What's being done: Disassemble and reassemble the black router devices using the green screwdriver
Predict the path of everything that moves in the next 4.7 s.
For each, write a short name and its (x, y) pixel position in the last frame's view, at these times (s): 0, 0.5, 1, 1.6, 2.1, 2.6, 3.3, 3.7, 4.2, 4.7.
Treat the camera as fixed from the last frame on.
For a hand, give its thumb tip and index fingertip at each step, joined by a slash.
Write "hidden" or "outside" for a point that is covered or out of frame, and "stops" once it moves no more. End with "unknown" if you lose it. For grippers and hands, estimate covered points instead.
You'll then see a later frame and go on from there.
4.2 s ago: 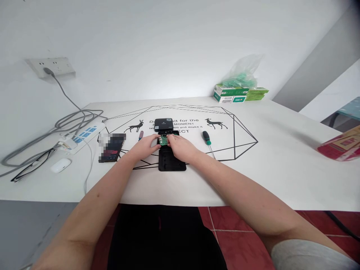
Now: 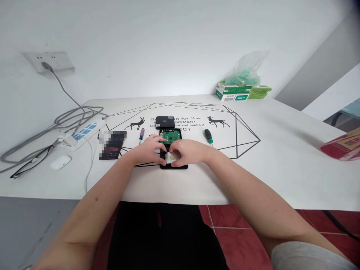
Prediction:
green and black screwdriver: (209, 137) (209, 137) (209, 137) (208, 137) (173, 131) (175, 130) (177, 128) (174, 131) (177, 128) (178, 126)
left hand: (166, 165)/(166, 155) (166, 161)/(165, 152) (143, 137)/(148, 136) (145, 138)/(149, 137) (146, 136)/(149, 135) (149, 138)/(151, 135) (154, 137)/(154, 139) (147, 138)/(152, 138) (150, 141)/(155, 139) (156, 138)/(156, 139)
right hand: (173, 165)/(177, 158) (173, 166)/(176, 158) (173, 167)/(174, 159) (199, 132)/(206, 133) (170, 132)/(173, 127) (171, 130)/(174, 127) (174, 124)/(179, 125) (170, 133)/(174, 130) (173, 128)/(177, 125) (176, 125)/(179, 123)

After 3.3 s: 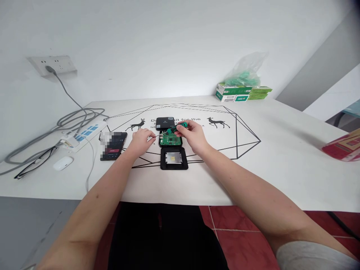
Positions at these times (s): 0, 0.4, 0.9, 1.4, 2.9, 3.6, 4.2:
green and black screwdriver: (176, 129) (174, 132) (176, 129) (177, 127) (165, 132) (169, 130) (169, 129)
left hand: (154, 138)/(154, 140) (148, 139)/(152, 140) (151, 142)/(155, 140) (156, 139)/(156, 140) (165, 153)/(167, 156) (155, 139)/(157, 141) (142, 139)/(145, 138)
right hand: (174, 125)/(178, 126) (170, 134)/(173, 131) (173, 129)/(177, 126) (175, 126)/(179, 124) (166, 134)/(157, 120) (166, 131)/(164, 119) (167, 130)/(166, 121)

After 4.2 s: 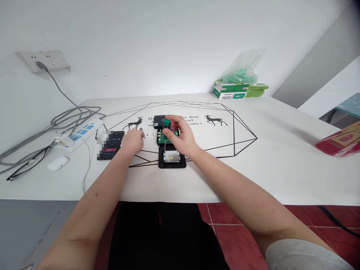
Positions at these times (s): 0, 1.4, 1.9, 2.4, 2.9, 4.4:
green and black screwdriver: (166, 127) (168, 127) (171, 128) (170, 128) (174, 128) (167, 130)
left hand: (140, 138)/(143, 137) (144, 136)/(144, 137) (152, 133)/(153, 135) (155, 138)/(158, 138) (159, 140)/(161, 143) (160, 144)/(161, 148)
right hand: (165, 128)/(164, 119) (170, 127)/(165, 118) (167, 129)/(170, 121) (167, 129)/(165, 119) (165, 130)/(172, 119) (166, 132)/(165, 119)

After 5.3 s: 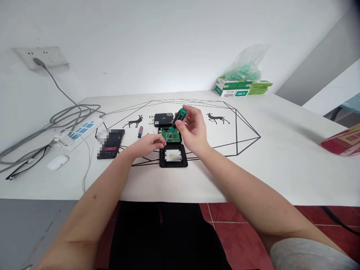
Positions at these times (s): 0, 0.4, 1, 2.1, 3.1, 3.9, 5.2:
green and black screwdriver: (178, 119) (177, 122) (167, 135) (170, 135) (177, 135) (169, 135) (169, 134)
left hand: (163, 145)/(163, 147) (165, 151)/(164, 153) (165, 159)/(167, 162) (147, 137)/(147, 133) (148, 137)/(150, 135) (146, 136)/(150, 138) (147, 137)/(149, 141)
right hand: (176, 123)/(181, 109) (174, 125)/(177, 111) (167, 138)/(163, 125) (164, 140)/(168, 127) (168, 134)/(174, 127) (172, 132)/(167, 125) (171, 132)/(171, 127)

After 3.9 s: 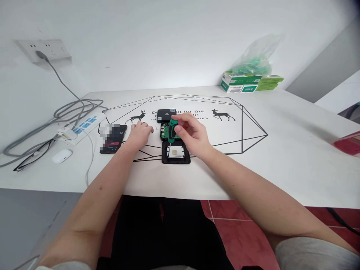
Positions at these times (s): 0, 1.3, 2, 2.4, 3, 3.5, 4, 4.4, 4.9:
green and black screwdriver: (173, 130) (173, 130) (169, 132) (169, 129) (189, 111) (184, 113) (187, 112) (184, 119) (184, 124)
left hand: (148, 132)/(152, 133) (150, 132)/(151, 136) (151, 132)/(152, 137) (156, 131)/(158, 134) (167, 140)/(164, 143) (168, 143)/(166, 145) (170, 147)/(167, 146) (170, 147)/(174, 140) (169, 148)/(169, 134)
right hand: (175, 127)/(171, 120) (175, 127)/(175, 121) (169, 132)/(165, 123) (166, 135)/(166, 120) (185, 118)/(195, 98) (182, 121)/(187, 100) (183, 122)/(190, 98) (180, 123)/(184, 107) (179, 128)/(179, 114)

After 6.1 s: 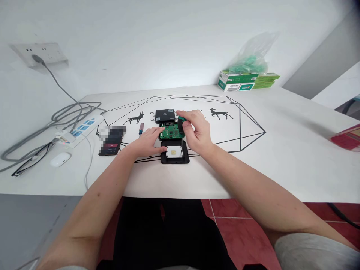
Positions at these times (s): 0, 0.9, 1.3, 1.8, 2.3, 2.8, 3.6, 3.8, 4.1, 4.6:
green and black screwdriver: (182, 126) (184, 126) (190, 125) (184, 125) (189, 126) (187, 127) stops
right hand: (185, 122)/(174, 116) (187, 122)/(184, 118) (177, 122)/(187, 118) (193, 119)/(181, 114) (179, 122)/(189, 120) (195, 120)/(180, 114) (188, 120)/(182, 119) (191, 120)/(179, 116) (186, 119)/(180, 116) (181, 122)/(180, 119)

